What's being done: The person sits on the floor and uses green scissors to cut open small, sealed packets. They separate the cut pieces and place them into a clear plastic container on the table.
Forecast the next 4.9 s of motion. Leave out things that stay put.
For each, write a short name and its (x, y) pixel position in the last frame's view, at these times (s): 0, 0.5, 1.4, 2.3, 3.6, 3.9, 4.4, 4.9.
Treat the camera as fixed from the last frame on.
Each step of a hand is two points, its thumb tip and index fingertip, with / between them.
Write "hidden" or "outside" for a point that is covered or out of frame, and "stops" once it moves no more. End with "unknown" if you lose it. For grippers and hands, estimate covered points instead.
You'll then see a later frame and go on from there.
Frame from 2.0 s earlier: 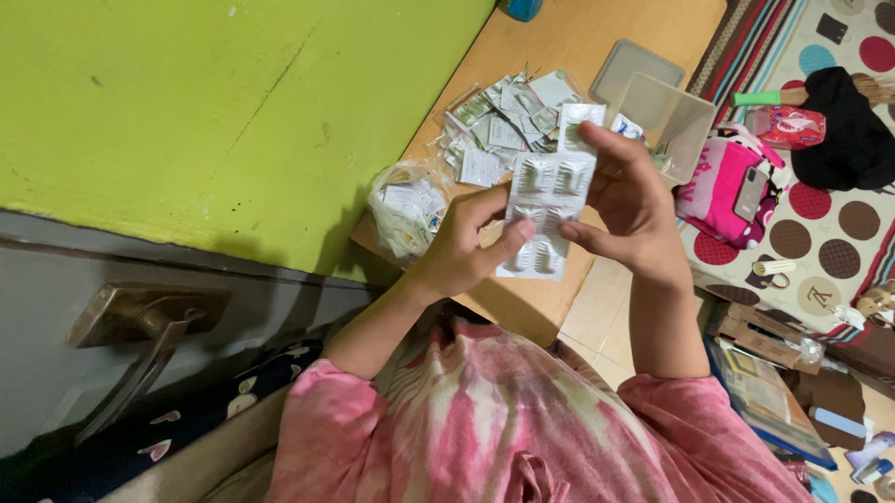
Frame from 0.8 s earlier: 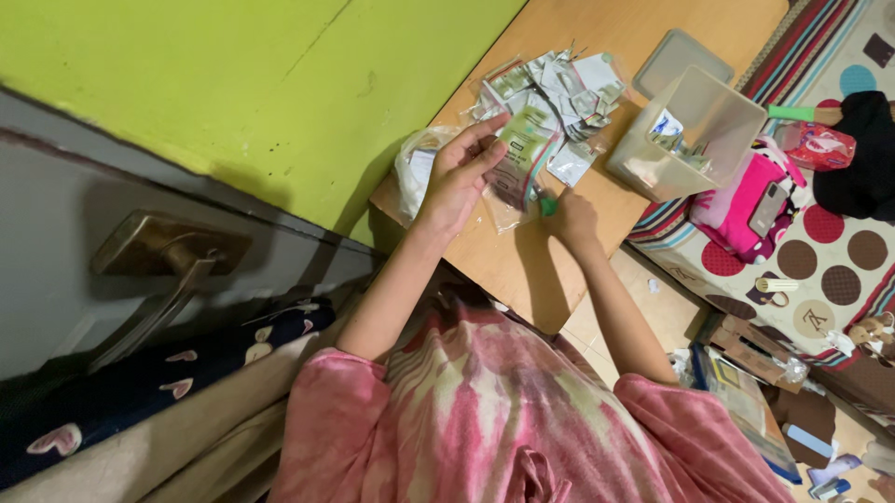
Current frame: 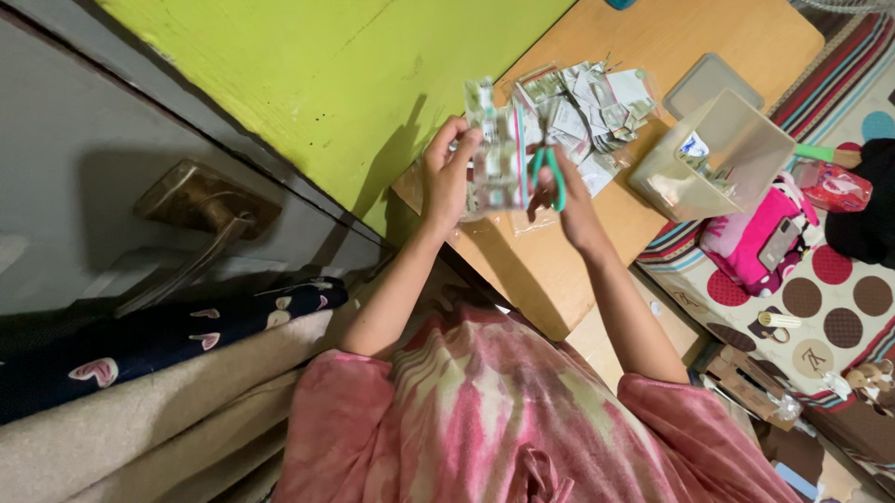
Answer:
silver pill blister strip with pink and blue edge: (495, 156) (490, 151) (486, 144) (466, 157) (494, 193) (494, 194) (479, 187) (463, 176)
green-handled scissors: (545, 156) (521, 167) (516, 158) (527, 179) (526, 183) (524, 181) (522, 179) (525, 189)
left hand: (478, 130)/(478, 144) (486, 130)/(482, 128) (483, 121)/(475, 124) (474, 138)/(463, 137) (496, 166)/(484, 125) (495, 167)/(484, 125) (485, 165)/(484, 123) (469, 163)/(478, 126)
right hand: (543, 170)/(528, 158) (509, 176)/(502, 166) (510, 171)/(501, 159) (524, 203)/(520, 187) (521, 189)/(500, 177) (520, 189)/(501, 177) (520, 194)/(511, 198) (520, 206)/(516, 204)

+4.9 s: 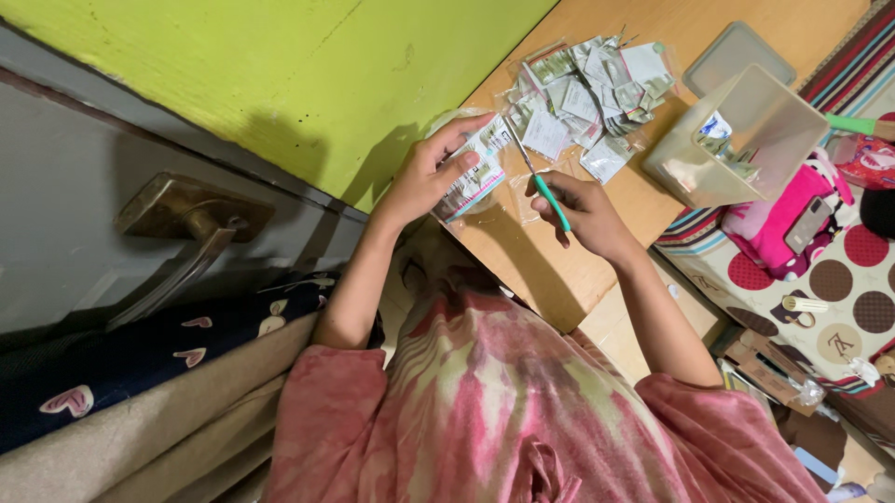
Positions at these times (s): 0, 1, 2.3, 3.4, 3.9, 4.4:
silver pill blister strip with pink and blue edge: (474, 170) (484, 131) (449, 136) (497, 152) (520, 167) (521, 180)
green-handled scissors: (538, 182) (600, 114) (525, 165) (579, 132) (561, 178) (554, 181)
left hand: (480, 158)/(489, 117) (488, 189)/(504, 148) (491, 138)/(492, 137) (517, 197)/(510, 189) (522, 140)/(525, 137) (528, 150)/(533, 149)
right hand: (534, 200)/(529, 197) (550, 132)/(575, 114) (517, 182)/(511, 180) (533, 165)/(548, 140) (549, 189)/(543, 180) (537, 198)/(535, 194)

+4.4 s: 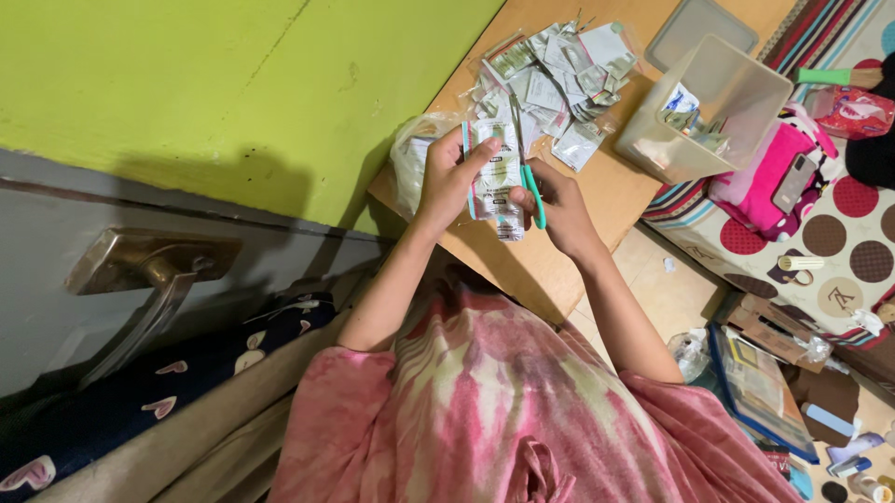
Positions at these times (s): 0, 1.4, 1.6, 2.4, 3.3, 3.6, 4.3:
silver pill blister strip with pink and blue edge: (494, 173) (458, 187) (458, 191) (456, 194) (462, 193) (493, 169) (493, 119)
green-handled scissors: (527, 170) (545, 192) (541, 193) (532, 190) (541, 154) (572, 128) (573, 159)
left hand: (496, 143)/(502, 141) (480, 167)/(466, 169) (486, 172)/(479, 172) (483, 178)/(482, 178) (487, 178)/(477, 182) (475, 140)/(507, 137) (520, 122)/(520, 123)
right hand: (511, 190)/(510, 186) (540, 224)/(545, 204) (537, 225)/(541, 206) (527, 221)/(530, 206) (529, 178)/(529, 177) (550, 150)/(549, 154) (551, 170)/(548, 155)

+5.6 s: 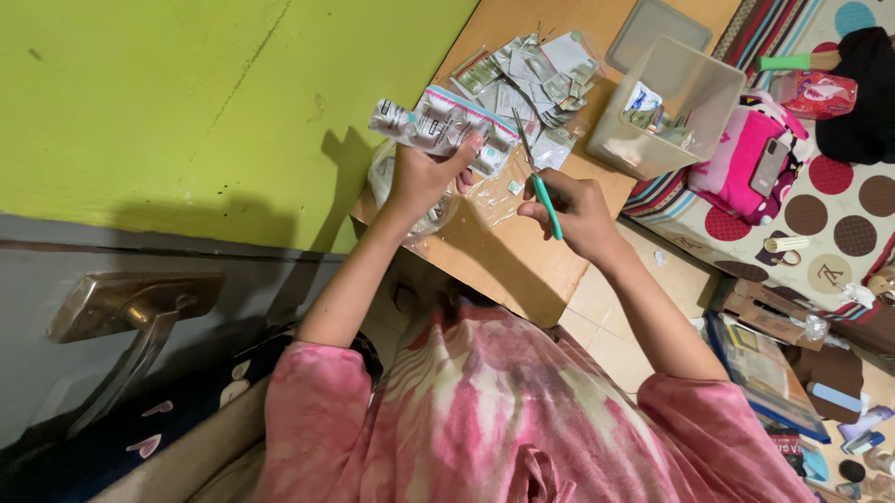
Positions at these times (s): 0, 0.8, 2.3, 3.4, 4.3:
silver pill blister strip with pink and blue edge: (452, 129) (444, 140) (412, 137) (387, 155) (422, 170)
green-handled scissors: (537, 182) (515, 172) (519, 184) (501, 194) (504, 196)
left hand: (477, 142)/(476, 145) (469, 143)/(470, 141) (436, 149)/(429, 145) (411, 172)/(406, 166) (446, 189)/(438, 180)
right hand: (519, 210)/(528, 202) (500, 196)/(496, 190) (498, 221)/(512, 207) (475, 228)/(492, 215) (474, 222)/(492, 211)

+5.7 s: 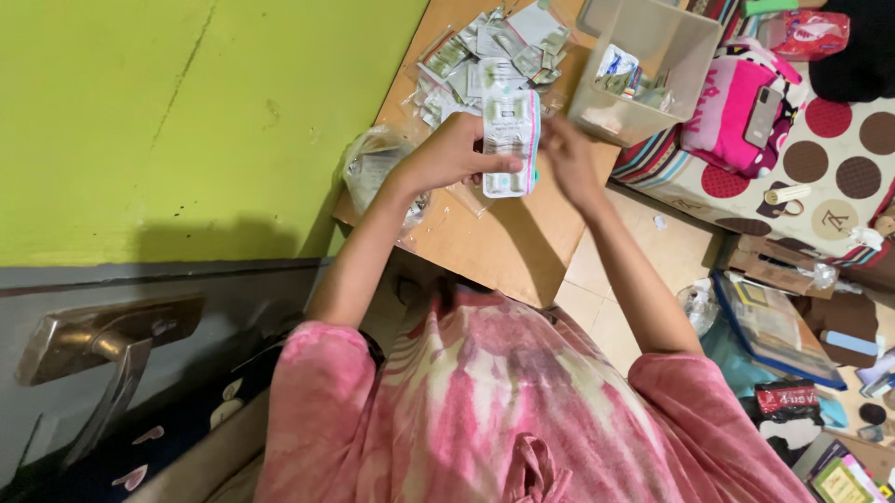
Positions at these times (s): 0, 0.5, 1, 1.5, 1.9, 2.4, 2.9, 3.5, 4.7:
silver pill blister strip with pink and blue edge: (509, 137) (530, 141) (555, 109) (681, 20) (672, 60) hidden hidden hidden hidden
left hand: (519, 165)/(514, 159) (533, 160)/(507, 152) (546, 98)/(535, 87) (703, 15)/(669, 19) (699, 22)/(698, 15) (639, 94)/(635, 98) (650, 62)/(652, 63) (640, 79)/(638, 80) (666, 64)/(664, 58)
right hand: (536, 143)/(529, 124) (542, 153)/(549, 118) (567, 117)/(566, 105) (685, 43)/(683, 23) (680, 59)/(674, 54) (644, 71)/(644, 61) (647, 69)/(643, 57) (675, 68)/(665, 56) (668, 59)/(664, 61)

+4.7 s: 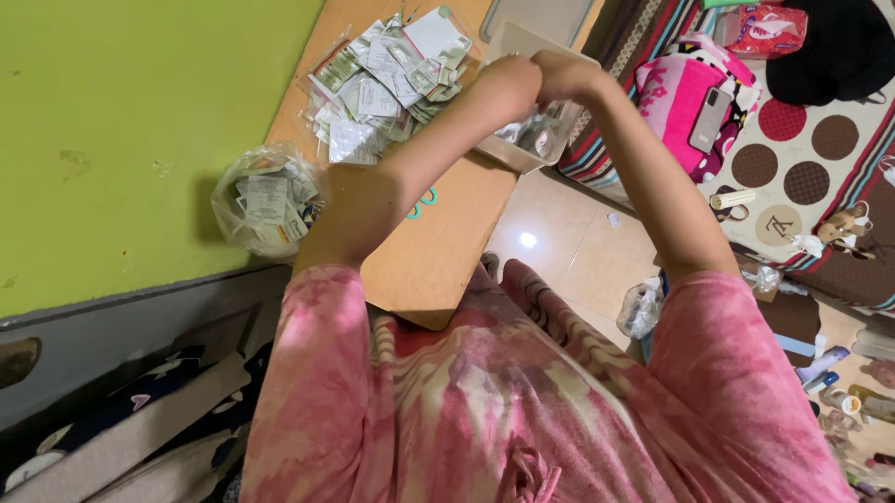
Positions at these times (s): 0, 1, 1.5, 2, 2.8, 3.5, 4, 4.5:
left hand: (519, 102)/(519, 95) (507, 81)/(500, 62) (506, 81)/(502, 60) (500, 97)/(498, 91) (526, 138)/(500, 136) (476, 87)/(497, 39) (470, 85)/(490, 36) (483, 69)/(486, 36)
right hand: (522, 96)/(523, 96) (559, 74)/(555, 56) (553, 78)/(551, 62) (521, 107)/(511, 98) (519, 123)/(525, 112) (491, 129)/(508, 122) (490, 127)/(505, 105) (492, 124)/(518, 120)

